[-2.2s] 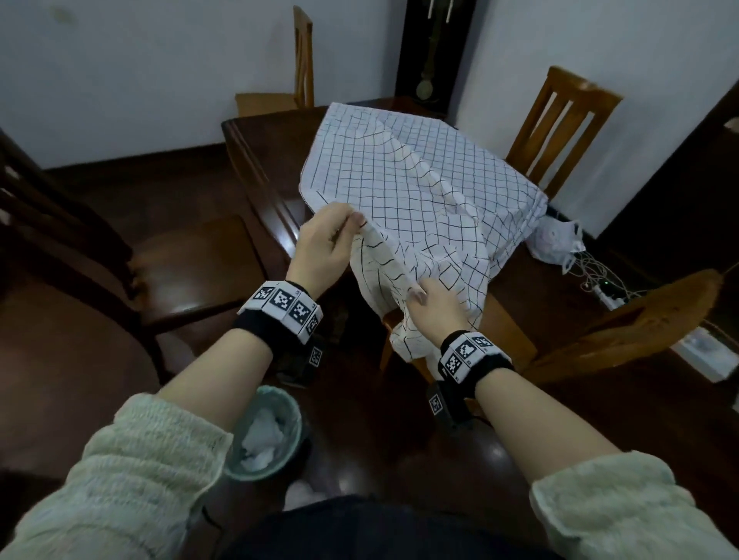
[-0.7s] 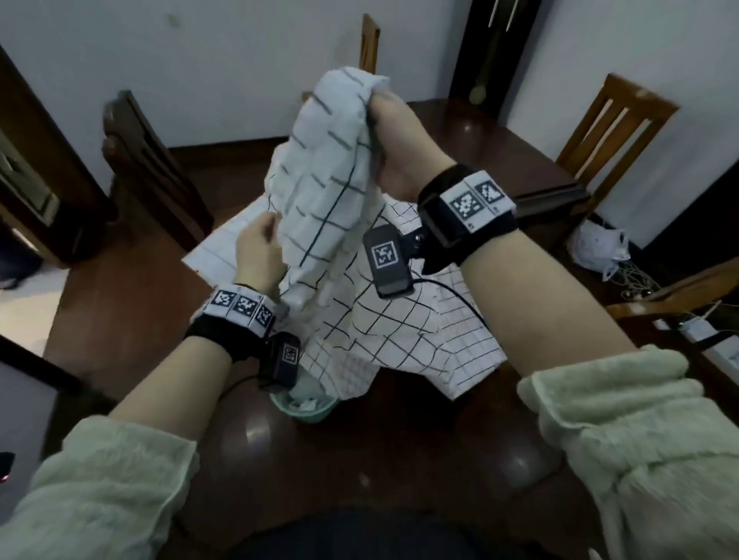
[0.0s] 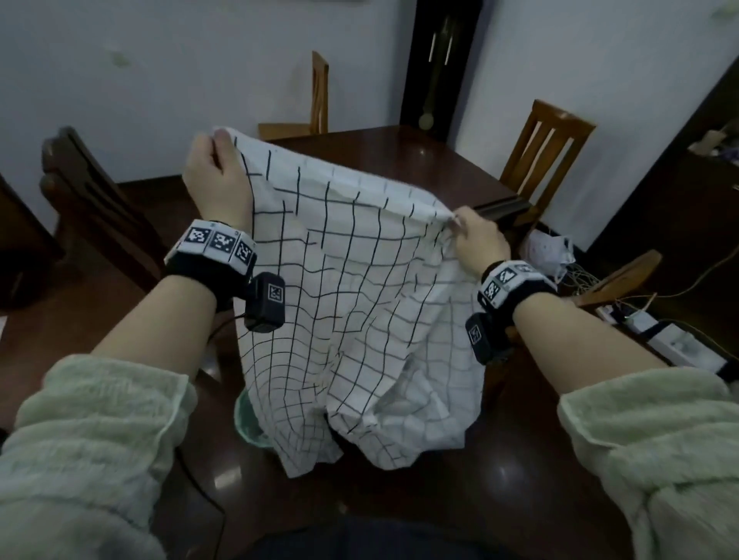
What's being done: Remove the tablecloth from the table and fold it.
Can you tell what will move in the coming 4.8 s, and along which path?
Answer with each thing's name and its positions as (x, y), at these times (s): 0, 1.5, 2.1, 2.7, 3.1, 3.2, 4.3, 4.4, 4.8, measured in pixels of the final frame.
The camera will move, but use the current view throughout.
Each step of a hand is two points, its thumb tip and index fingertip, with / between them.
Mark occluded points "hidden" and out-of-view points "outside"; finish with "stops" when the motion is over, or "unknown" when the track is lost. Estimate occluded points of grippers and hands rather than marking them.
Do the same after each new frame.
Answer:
white grid-patterned tablecloth: (352, 306) (393, 368) (428, 370) (437, 352) (439, 344) (446, 347) (447, 360) (443, 358) (458, 373)
left hand: (218, 131)/(226, 160) (290, 175)/(293, 193) (375, 184)/(376, 202) (422, 144)/(419, 161) (373, 142)/(366, 154) (365, 125)/(362, 139) (401, 148)/(395, 162) (427, 157)/(421, 170) (492, 173)/(483, 182)
right hand: (455, 226)/(452, 226) (535, 403)/(546, 412) (528, 417)/(533, 431) (451, 407)/(447, 405) (552, 364)/(544, 351) (541, 370)/(539, 372) (535, 451)/(541, 452) (521, 387)/(526, 382) (490, 267)/(509, 246)

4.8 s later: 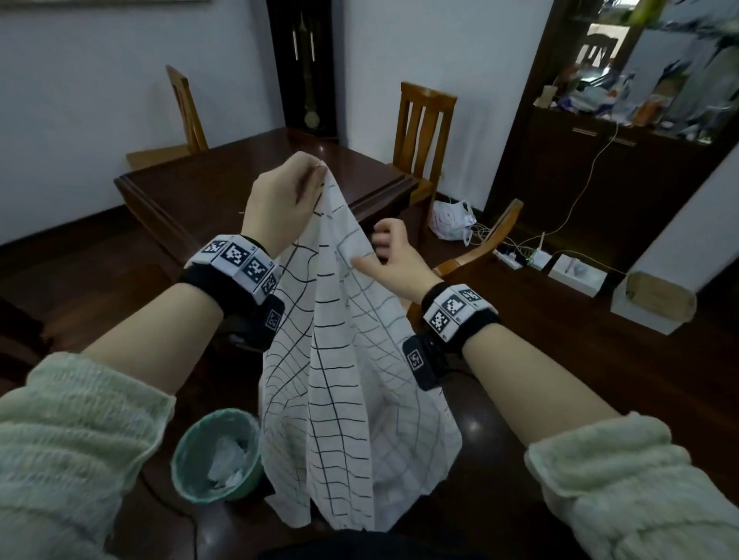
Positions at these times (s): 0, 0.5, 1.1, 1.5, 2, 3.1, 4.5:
white grid-patterned tablecloth: (344, 369) (330, 379) (322, 384) (333, 360) (323, 363) (353, 402) (326, 359)
left hand: (317, 167)/(316, 177) (302, 154)/(298, 163) (296, 156)/(291, 166) (255, 149)/(251, 159) (241, 156)/(238, 165) (347, 249)/(344, 255) (278, 172)/(269, 173)
right hand: (353, 257)/(370, 232) (343, 290)/(328, 285) (322, 291)/(333, 310) (357, 281)/(359, 284) (366, 285)/(363, 287) (350, 264)/(348, 281) (419, 378)/(418, 387)

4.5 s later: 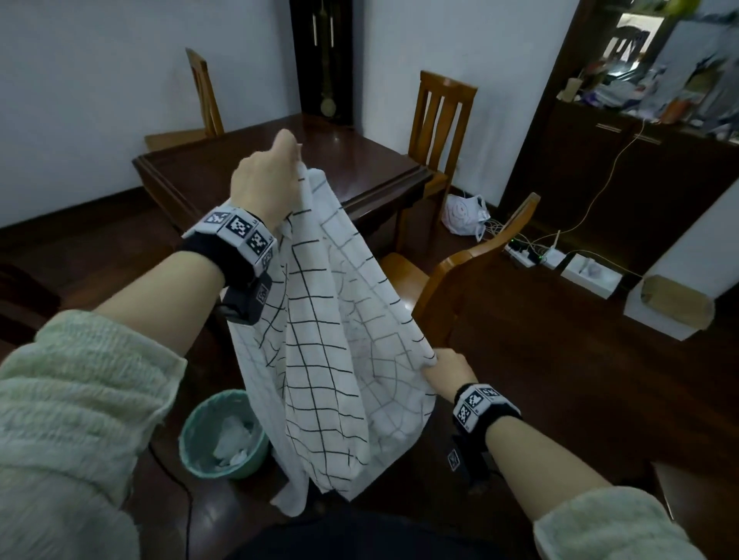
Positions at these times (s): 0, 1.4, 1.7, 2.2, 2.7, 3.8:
white grid-patterned tablecloth: (335, 341) (331, 359) (325, 364) (335, 349) (335, 354) (343, 351)
left hand: (296, 151)/(286, 152) (300, 186)/(296, 178) (291, 191)/(286, 186) (239, 146)/(237, 155) (213, 142)/(227, 159) (306, 122)/(309, 147)
right hand: (426, 366)/(424, 375) (336, 292)/(343, 278) (343, 283)/(345, 293) (407, 265)/(407, 277) (418, 303)/(418, 308) (397, 281)/(398, 293)

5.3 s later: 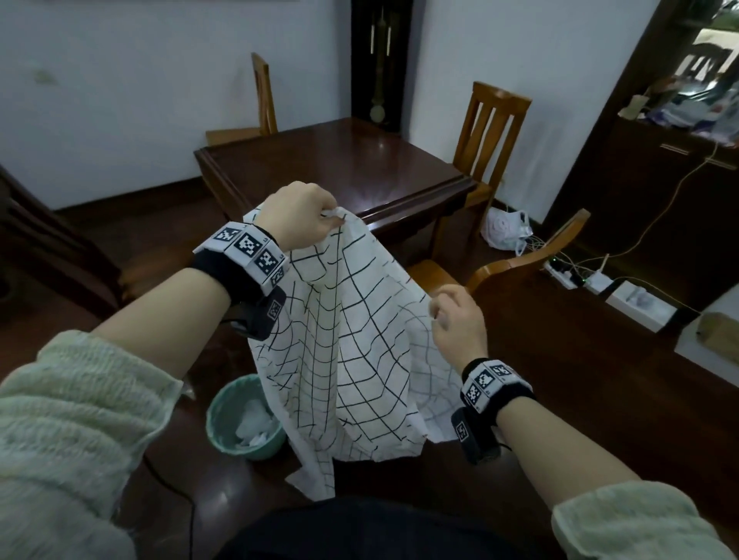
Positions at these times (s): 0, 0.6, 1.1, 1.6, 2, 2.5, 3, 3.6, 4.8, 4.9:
white grid-patterned tablecloth: (346, 352) (324, 353) (303, 352) (310, 350) (318, 337) (310, 337) (313, 337) (303, 340) (290, 330) (302, 324)
left hand: (342, 215)/(327, 224) (297, 223)/(281, 237) (283, 221)/(270, 233) (262, 234)/(244, 248) (250, 199)/(231, 220) (207, 212)/(193, 235) (200, 212)/(192, 231) (189, 228)/(173, 250) (152, 186)/(144, 210) (155, 181)/(147, 205)
right hand: (438, 317)/(431, 314) (381, 304)/(384, 279) (342, 321)/(343, 313) (374, 277)/(380, 289) (392, 284)/(395, 271) (404, 231)/(415, 242) (443, 225)/(449, 236) (429, 282)/(424, 271) (463, 250)/(450, 257) (474, 223)/(464, 230)

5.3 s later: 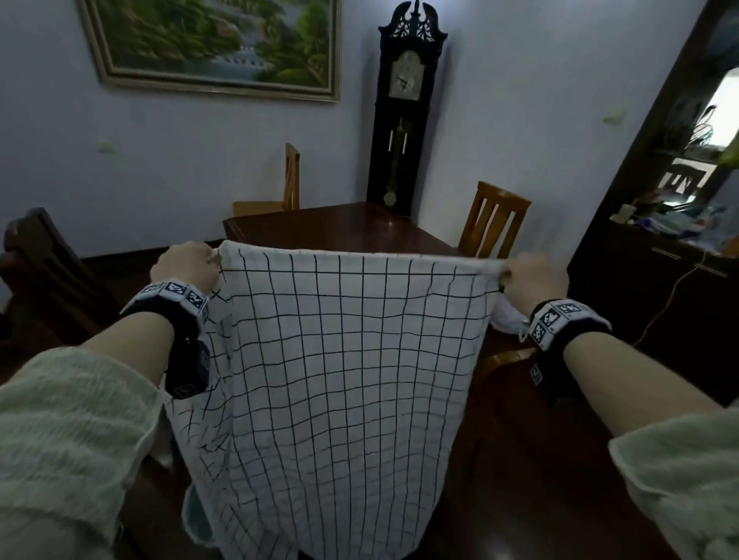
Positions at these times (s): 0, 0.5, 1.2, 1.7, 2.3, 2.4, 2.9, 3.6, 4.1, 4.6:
white grid-patterned tablecloth: (329, 393) (320, 423) (338, 403) (371, 388) (359, 393) (354, 398) (341, 407) (342, 437) (347, 442) (344, 461)
left hand: (213, 255)/(208, 275) (212, 273)/(208, 292) (235, 281)/(228, 293) (309, 255)/(295, 258) (310, 292)/(295, 255) (299, 303)/(299, 259) (316, 329)/(279, 291) (345, 366)/(311, 328) (345, 354)/(354, 344) (362, 364)/(357, 345)
right hand: (512, 273)/(511, 278) (482, 315)/(477, 313) (493, 306)/(497, 297) (520, 316)/(516, 319) (445, 332)/(440, 334) (432, 334)/(427, 338) (386, 348)/(384, 350) (345, 359)/(343, 364) (357, 355)/(355, 356) (380, 337)/(371, 330)

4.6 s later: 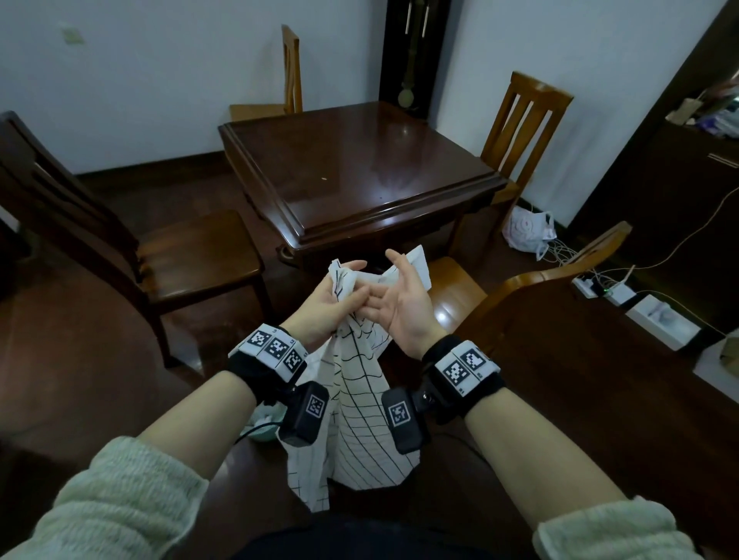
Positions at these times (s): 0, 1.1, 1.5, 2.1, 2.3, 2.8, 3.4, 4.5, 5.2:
white grid-patterned tablecloth: (356, 381) (326, 277) (341, 275) (363, 244) (362, 312) (351, 314) (362, 361) (349, 383) (377, 406)
left hand: (374, 286)/(368, 265) (187, 84)/(200, 97) (211, 52)/(221, 84) outside/(222, 35) (251, 152)/(254, 175) (235, 160)/(218, 139) (340, 283)/(340, 285) (290, 304)/(248, 302) (367, 348)/(359, 352)
right hand: (393, 257)/(383, 249) (394, 102)/(399, 102) (427, 91)/(438, 96) (531, 72)/(513, 68) (480, 201)/(474, 217) (433, 184)/(453, 209) (428, 260)/(439, 268) (411, 307)/(423, 325) (419, 312)/(428, 309)

